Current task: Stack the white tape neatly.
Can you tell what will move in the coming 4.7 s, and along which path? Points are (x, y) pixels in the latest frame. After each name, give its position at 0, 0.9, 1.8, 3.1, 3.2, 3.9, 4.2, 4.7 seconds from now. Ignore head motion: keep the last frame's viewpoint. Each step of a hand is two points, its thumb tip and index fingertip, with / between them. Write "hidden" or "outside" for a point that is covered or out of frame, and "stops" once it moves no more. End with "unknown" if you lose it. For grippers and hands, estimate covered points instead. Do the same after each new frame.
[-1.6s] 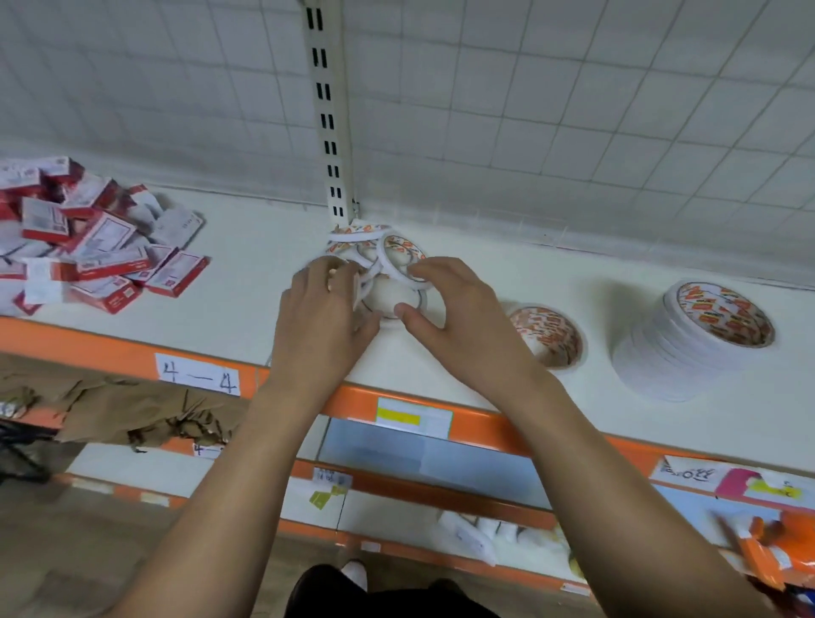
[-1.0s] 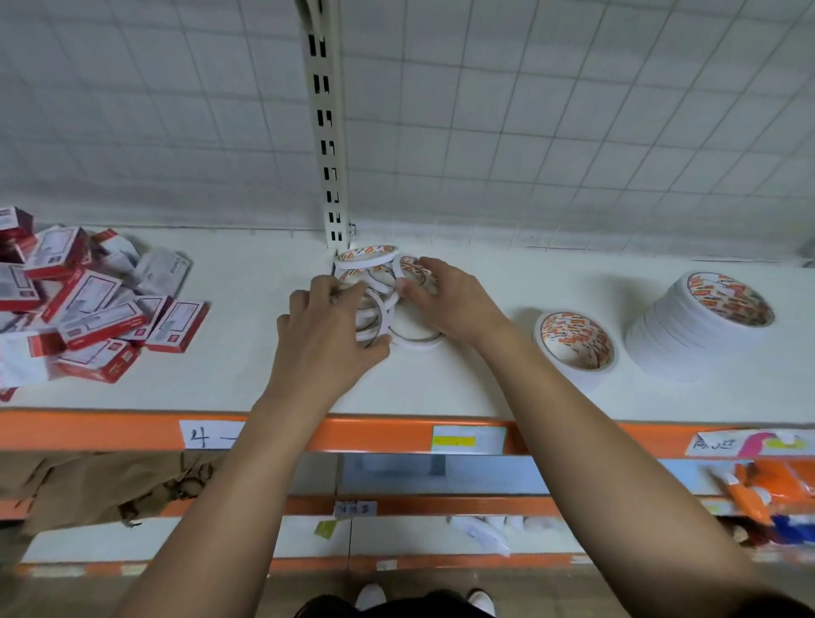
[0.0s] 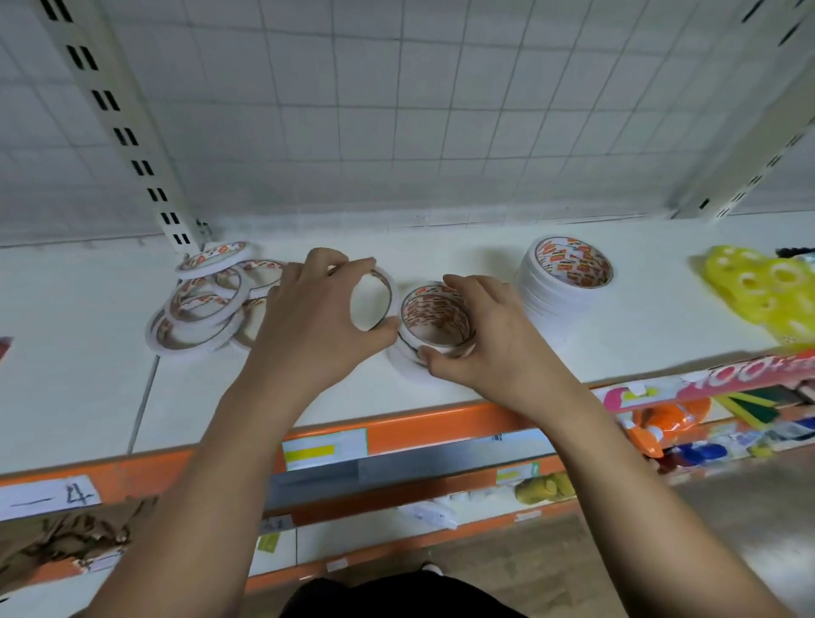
white tape roll: (363, 299) (457, 310) (436, 317) (445, 305) (445, 304) (445, 304) (445, 304) hidden
white tape roll: (213, 259) (213, 259) (213, 259) (213, 259) (213, 259) (200, 258) (236, 256) (370, 258)
white tape roll: (206, 298) (206, 298) (206, 298) (206, 298) (206, 298) (212, 292) (213, 293) (262, 278)
left hand: (397, 316)/(374, 256) (492, 339)/(452, 254) (428, 363)/(417, 307) (286, 327)/(279, 311) (252, 325)/(225, 306) (230, 306)/(193, 303) (241, 295)/(195, 294) (287, 290)/(251, 291)
right hand: (421, 356)/(446, 282) (441, 369)/(453, 299) (445, 369)/(452, 296) (329, 310)/(331, 283) (276, 299)/(281, 281) (171, 289)/(215, 265) (186, 273)/(243, 264) (332, 293)/(361, 240)

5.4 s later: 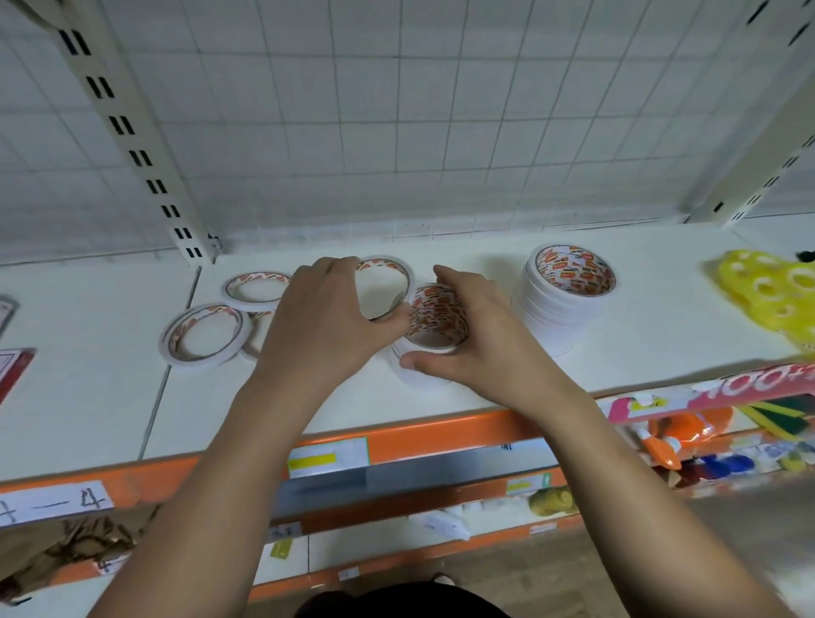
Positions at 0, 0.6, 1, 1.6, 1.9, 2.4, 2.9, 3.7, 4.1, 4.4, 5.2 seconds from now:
white tape roll: (379, 288) (460, 306) (449, 308) (438, 311) (437, 310) (434, 307) (418, 292) stops
white tape roll: (205, 334) (205, 334) (205, 334) (205, 334) (205, 334) (205, 334) (205, 334) (205, 334) (205, 334) (205, 334) (230, 332)
stack of white tape rolls: (427, 361) (427, 361) (427, 361) (435, 364) (434, 365) (432, 359) (419, 345) (420, 344) (416, 338) stops
left hand: (409, 304)/(368, 260) (482, 329)/(444, 276) (478, 329)/(433, 268) (440, 357)/(416, 307) (438, 358)/(405, 313) (427, 373)/(389, 341) (419, 369)/(392, 327) (426, 360)/(389, 329) (353, 341)/(344, 313) (272, 362)/(265, 360) (248, 364)/(224, 322)
right hand: (403, 360)/(435, 267) (446, 369)/(471, 283) (444, 355)/(462, 286) (453, 355)/(464, 299) (445, 360)/(462, 301) (438, 378)/(459, 323) (421, 375)/(442, 324) (420, 366)/(443, 322) (441, 328)/(465, 321) (312, 393)/(329, 376) (248, 374)/(301, 339)

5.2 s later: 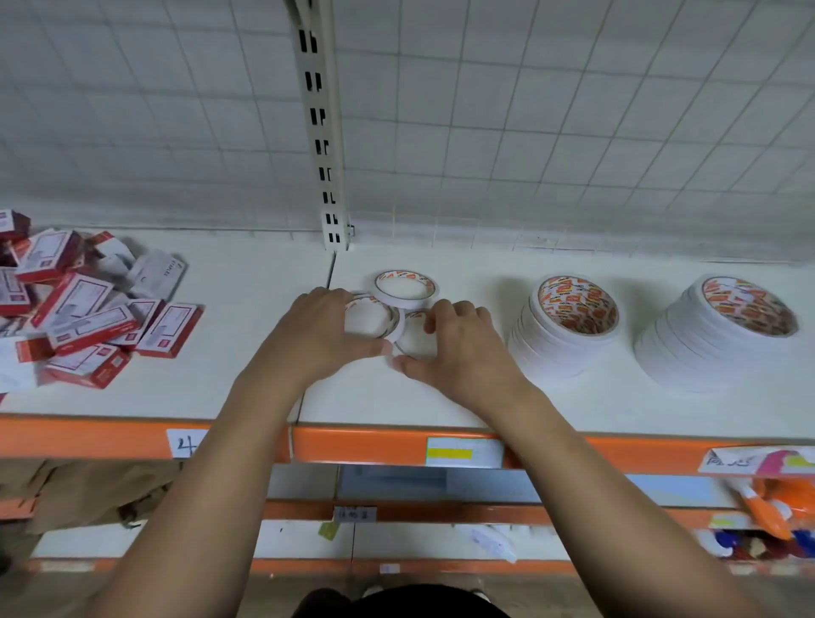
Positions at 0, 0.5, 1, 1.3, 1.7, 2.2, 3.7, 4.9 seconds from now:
white tape roll: (420, 334) (434, 348) (438, 358) (451, 355) (511, 331) (588, 291) hidden hidden
white tape roll: (405, 288) (405, 288) (423, 285) (418, 275) (421, 270) (495, 273) (590, 289) (593, 290)
white tape roll: (369, 317) (375, 316) (391, 328) stops
left hand: (401, 351)/(366, 307) (400, 346)/(366, 294) (458, 307)/(423, 274) (452, 295)/(413, 264) (454, 295)/(419, 240) (529, 300)/(496, 236) (584, 335)/(551, 286) (593, 354)/(548, 309)
right hand: (389, 360)/(433, 334) (407, 373)/(446, 338) (411, 381)/(450, 346) (424, 375)/(463, 340) (482, 363)/(516, 315) (563, 317)/(590, 269) (592, 343)/(596, 285) (580, 358)/(586, 298)

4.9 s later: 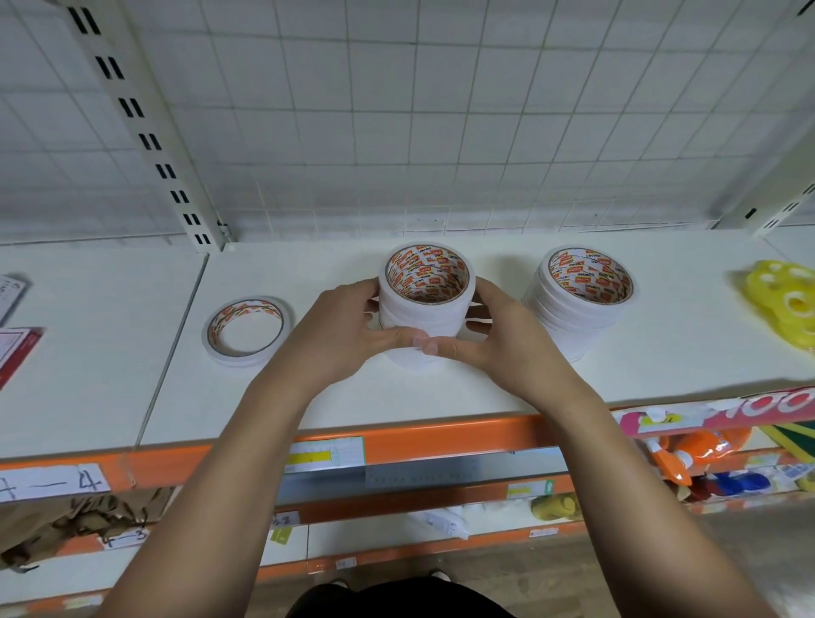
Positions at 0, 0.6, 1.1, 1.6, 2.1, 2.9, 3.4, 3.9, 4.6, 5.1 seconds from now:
white tape roll: (247, 327) (247, 327) (247, 327) (247, 327) (247, 327) (239, 328) (269, 353) (287, 377) (397, 271) (422, 280)
white tape roll: (248, 339) (248, 339) (248, 339) (248, 339) (248, 339) (248, 339) (253, 340) (250, 330) (299, 270) (382, 256)
stack of white tape rolls: (422, 343) (420, 343) (421, 342) (412, 348) (405, 343) stops
left hand: (434, 339)/(407, 296) (421, 338)/(377, 266) (419, 356)/(382, 296) (400, 374)/(373, 340) (355, 359)/(344, 347) (160, 357)/(172, 358) (223, 354)/(219, 324) (260, 354)/(240, 299) (309, 294)/(295, 231) (401, 279)/(377, 213)
right hand: (422, 344)/(443, 281) (432, 340)/(472, 251) (436, 358)/(464, 290) (419, 377)/(439, 335) (397, 410)/(418, 402) (213, 365)/(254, 313) (245, 390)/(280, 327) (254, 411)/(297, 341) (369, 306)/(399, 239) (387, 323)/(439, 214)

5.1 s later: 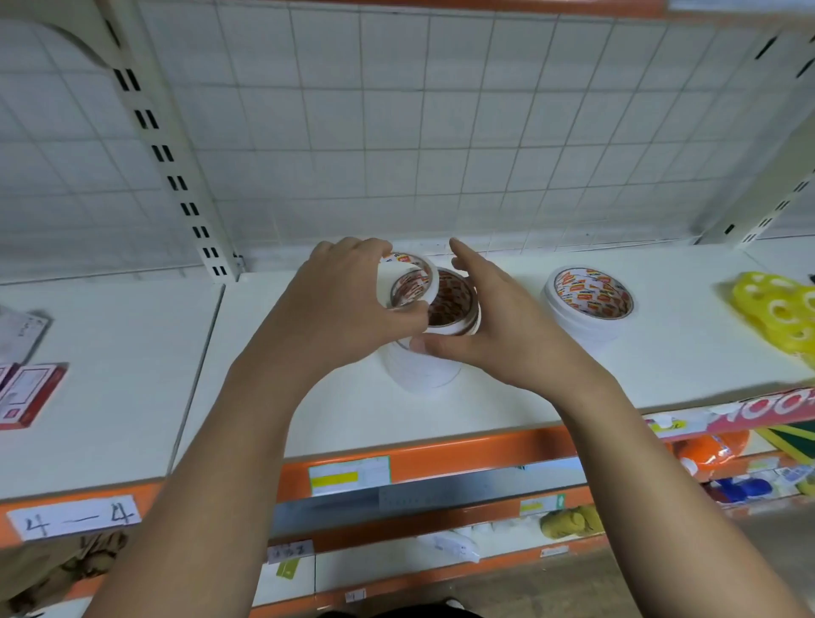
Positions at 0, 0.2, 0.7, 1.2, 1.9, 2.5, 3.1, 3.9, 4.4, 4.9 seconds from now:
white tape roll: (401, 283) (438, 283) (434, 288) (431, 289) (432, 290) (433, 290) (426, 291) (386, 311) (447, 307) (477, 302)
stack of white tape rolls: (422, 366) (422, 366) (426, 365) (425, 366) (426, 366) (426, 364) (423, 363) (389, 385) (442, 378) (462, 371)
left hand: (425, 304)/(398, 243) (463, 305)/(435, 239) (457, 324)/(427, 283) (441, 342)/(416, 285) (444, 353)/(413, 291) (438, 347)/(409, 295) (423, 384)/(402, 341) (385, 420)/(363, 375) (440, 411)/(413, 367) (469, 398)/(437, 353)
right hand: (413, 345)/(453, 242) (433, 343)/(451, 264) (440, 341)/(448, 273) (443, 351)/(459, 295) (442, 359)/(462, 315) (436, 355)/(462, 319) (429, 388)/(442, 343) (401, 418)/(407, 367) (452, 409)/(461, 359) (486, 392)/(510, 364)

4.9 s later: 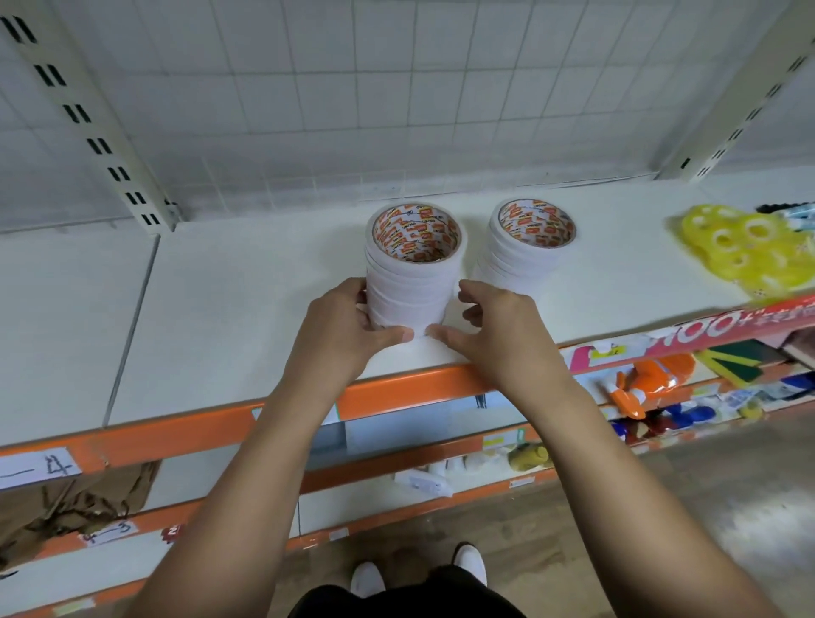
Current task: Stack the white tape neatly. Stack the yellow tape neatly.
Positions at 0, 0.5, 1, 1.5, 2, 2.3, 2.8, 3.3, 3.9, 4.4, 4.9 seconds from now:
white tape roll: (415, 234) (414, 234) (414, 234) (411, 231) (417, 228) (396, 239) (385, 258) (384, 258) hidden hidden hidden
stack of white tape rolls: (407, 310) (421, 302) (421, 302) (413, 306) (415, 305) (398, 316) (388, 337) (372, 333) (372, 333) hidden hidden
tall stack of white tape rolls: (526, 248) (526, 248) (527, 253) (494, 265) (497, 267) (479, 274) (475, 290) (464, 301) stops
yellow tape roll: hidden hidden hidden hidden hidden hidden hidden (762, 230) (762, 230) (762, 230) (788, 217)
left hand: (414, 334)/(382, 293) (518, 339)/(491, 319) (490, 330)/(466, 318) (435, 329)/(371, 294) (450, 281)/(384, 229) (431, 292)/(359, 242) (424, 324)/(338, 269) (480, 365)/(431, 368) (727, 291)/(698, 276) (752, 260)/(726, 237) (751, 250)/(720, 214)
right hand: (431, 328)/(456, 301) (534, 324)/(550, 324) (523, 306)/(537, 262) (491, 320)/(512, 278) (486, 300)/(512, 232) (468, 309)/(494, 235) (464, 333)/(493, 247) (553, 334)/(565, 286) (748, 293)/(743, 268) (767, 253)/(779, 235) (786, 235)/(808, 205)

